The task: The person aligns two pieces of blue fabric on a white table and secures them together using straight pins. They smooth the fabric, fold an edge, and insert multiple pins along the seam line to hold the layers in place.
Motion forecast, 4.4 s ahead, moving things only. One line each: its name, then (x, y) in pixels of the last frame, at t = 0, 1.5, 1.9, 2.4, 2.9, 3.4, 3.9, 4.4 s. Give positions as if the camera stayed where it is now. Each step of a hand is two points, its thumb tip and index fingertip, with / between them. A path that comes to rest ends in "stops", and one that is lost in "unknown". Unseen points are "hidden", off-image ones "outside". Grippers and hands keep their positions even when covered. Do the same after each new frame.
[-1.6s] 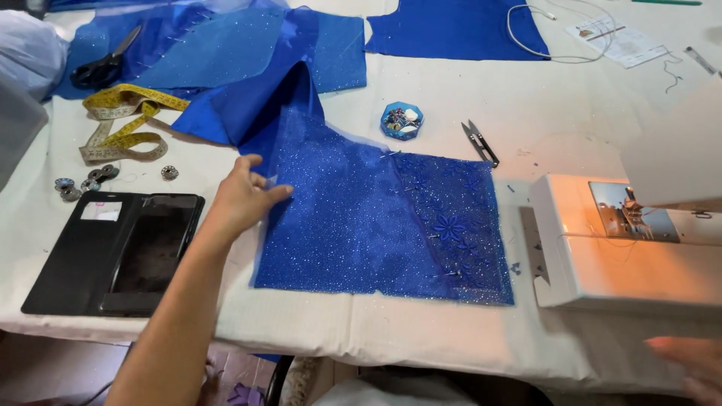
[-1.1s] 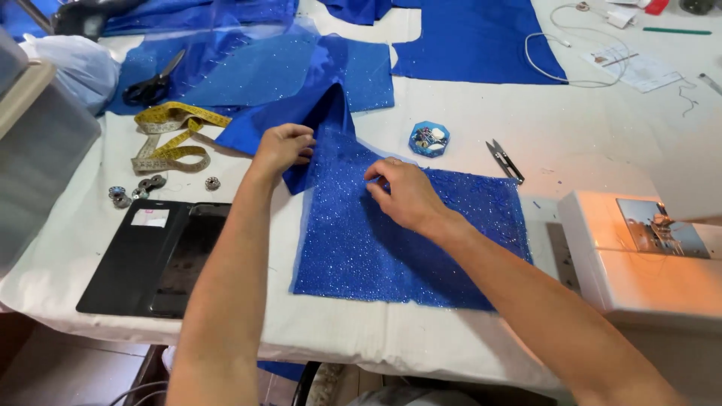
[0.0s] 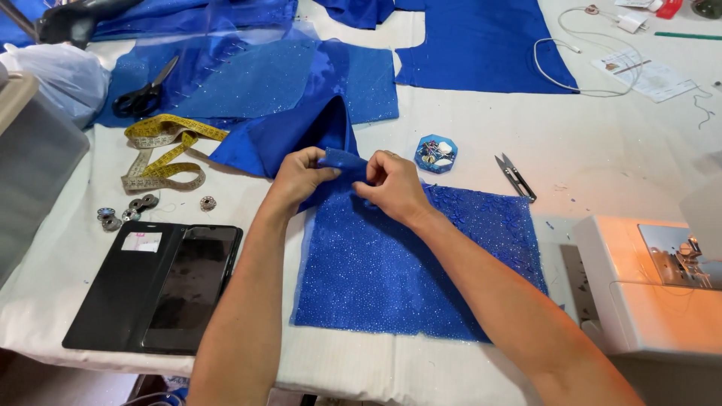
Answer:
blue satin fabric piece: (288, 135) (292, 139) (294, 137) (297, 139) (296, 137) (293, 138) (293, 138) (302, 137)
left hand: (346, 174)/(343, 164) (353, 180)/(351, 171) (354, 182)/(351, 173) (329, 170)/(322, 158) (329, 165)/(326, 168) (341, 184)/(340, 172) (340, 184)/(340, 171) (299, 159)/(293, 150)
right hand: (356, 185)/(371, 180) (357, 186)/(359, 177) (354, 188)/(360, 181) (370, 176)/(367, 166) (371, 174)/(370, 173) (360, 175)/(362, 177) (352, 185)/(357, 181) (372, 161)/(376, 163)

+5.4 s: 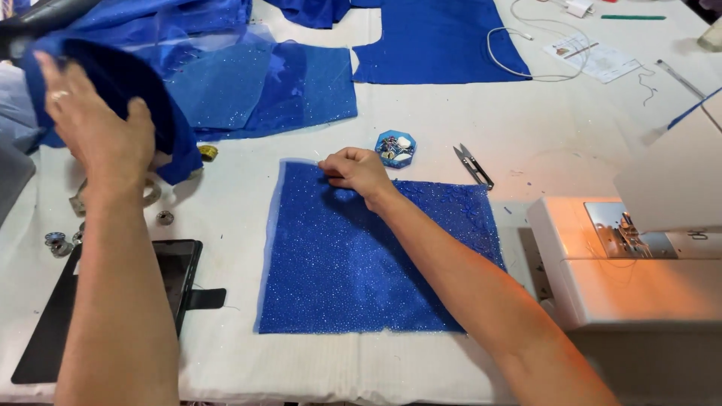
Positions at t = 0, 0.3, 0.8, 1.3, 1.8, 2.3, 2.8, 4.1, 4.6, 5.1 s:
blue satin fabric piece: (118, 96) (189, 114) stops
left hand: (134, 99)/(71, 69) (237, 168)/(224, 154) (414, 237)/(388, 192) (417, 261)/(397, 205) (409, 250)/(405, 212) (419, 293)/(408, 230) (396, 357)/(390, 279) (314, 369)/(312, 352) (383, 259)/(383, 226) (411, 246)/(384, 189)
right hand: (321, 161)/(330, 168) (369, 130)/(372, 131) (441, 135)/(450, 138) (400, 144)/(408, 147) (412, 251)/(417, 234) (420, 362)/(429, 278) (420, 364)/(422, 277) (405, 399)/(389, 326) (399, 398)/(388, 327) (398, 398)/(388, 324)

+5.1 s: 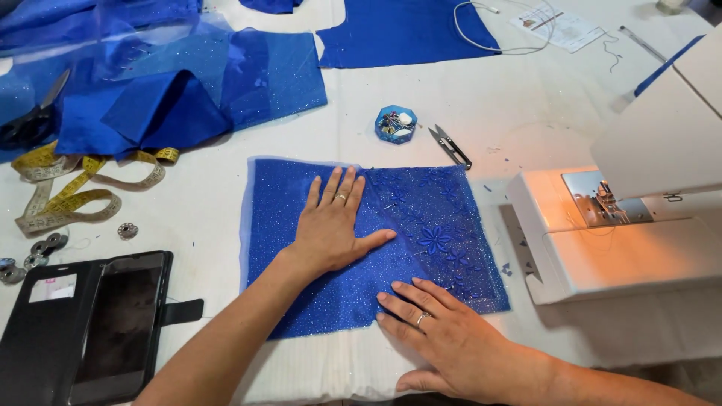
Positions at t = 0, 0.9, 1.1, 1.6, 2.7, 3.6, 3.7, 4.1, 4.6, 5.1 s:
left hand: (393, 232)/(360, 177) (391, 242)/(374, 201) (387, 229)/(371, 197) (385, 252)/(366, 199) (383, 257)/(360, 198) (382, 258)/(359, 197) (382, 258)/(359, 197) (382, 258)/(360, 197) (383, 226)/(363, 188) (381, 217)/(367, 183)
right hand: (392, 389)/(376, 316) (444, 224)/(443, 218) (440, 127)/(439, 132) (421, 131)/(429, 128) (387, 184)/(385, 187) (386, 165)/(386, 162) (379, 172)/(377, 168) stops

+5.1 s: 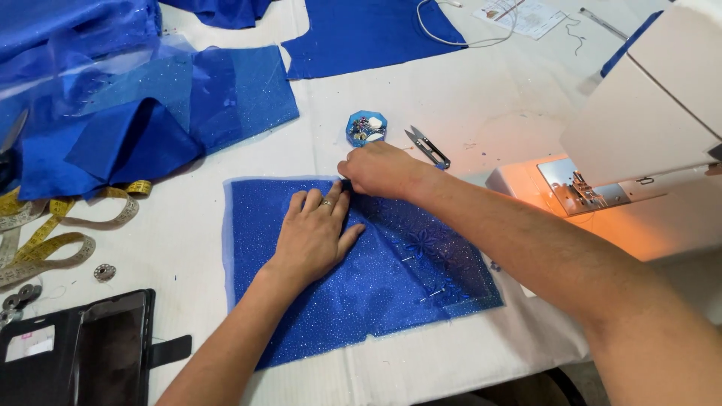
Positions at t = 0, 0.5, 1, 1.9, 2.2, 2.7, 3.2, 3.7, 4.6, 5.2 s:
straight pin: (343, 178) (364, 168) hidden hidden hidden hidden hidden hidden hidden hidden
left hand: (363, 227)/(346, 194) (364, 225)/(345, 193) (364, 225)/(348, 195) (363, 225)/(350, 197) (363, 225)/(349, 197) (365, 229)/(347, 198) (367, 230)/(345, 197) (368, 231)/(350, 194) (371, 240)/(356, 201) (369, 241)/(364, 214)
right hand: (354, 177)/(355, 175) (373, 165)/(378, 162) (350, 185)/(352, 183) (344, 176)/(352, 183) (343, 177)/(353, 182) (349, 191)/(355, 184) (355, 206)/(364, 194) (362, 216)/(367, 202) (365, 224)/(371, 198) (372, 235)/(370, 201)

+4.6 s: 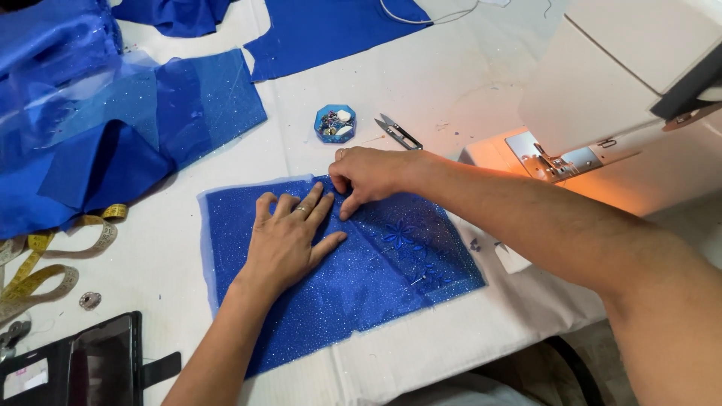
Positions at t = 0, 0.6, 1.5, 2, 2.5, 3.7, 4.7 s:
left hand: (346, 234)/(329, 197) (345, 236)/(338, 209) (377, 288)/(358, 233) (378, 288)/(367, 237) stops
right hand: (341, 219)/(345, 192) (349, 229)/(343, 195) (366, 245)/(378, 220) (368, 250)/(379, 225) (379, 262)/(384, 226) (375, 261)/(387, 226) (409, 301)/(390, 227)

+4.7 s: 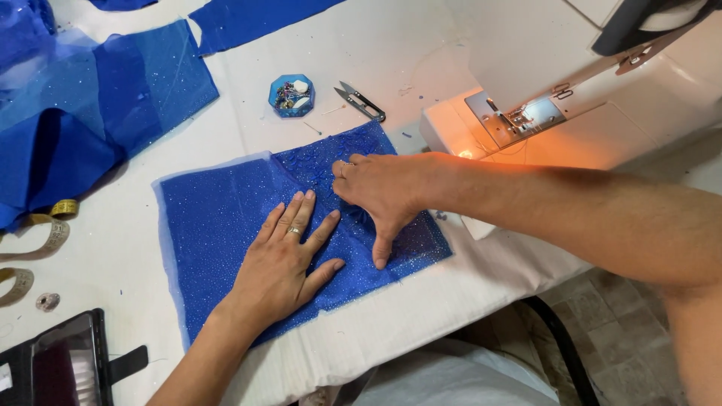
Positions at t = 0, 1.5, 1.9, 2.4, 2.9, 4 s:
straight pin: (335, 109) (335, 109) (335, 109) (335, 109) (336, 107) (312, 88)
left hand: (344, 262)/(338, 214) (319, 245)/(277, 184) (316, 265)/(276, 192) (290, 201)/(280, 177) stops
right hand: (375, 274)/(354, 200) (303, 221)/(282, 171) (310, 235)/(281, 170) (311, 236)/(282, 170) (352, 107)/(352, 100) (333, 93)/(325, 94)

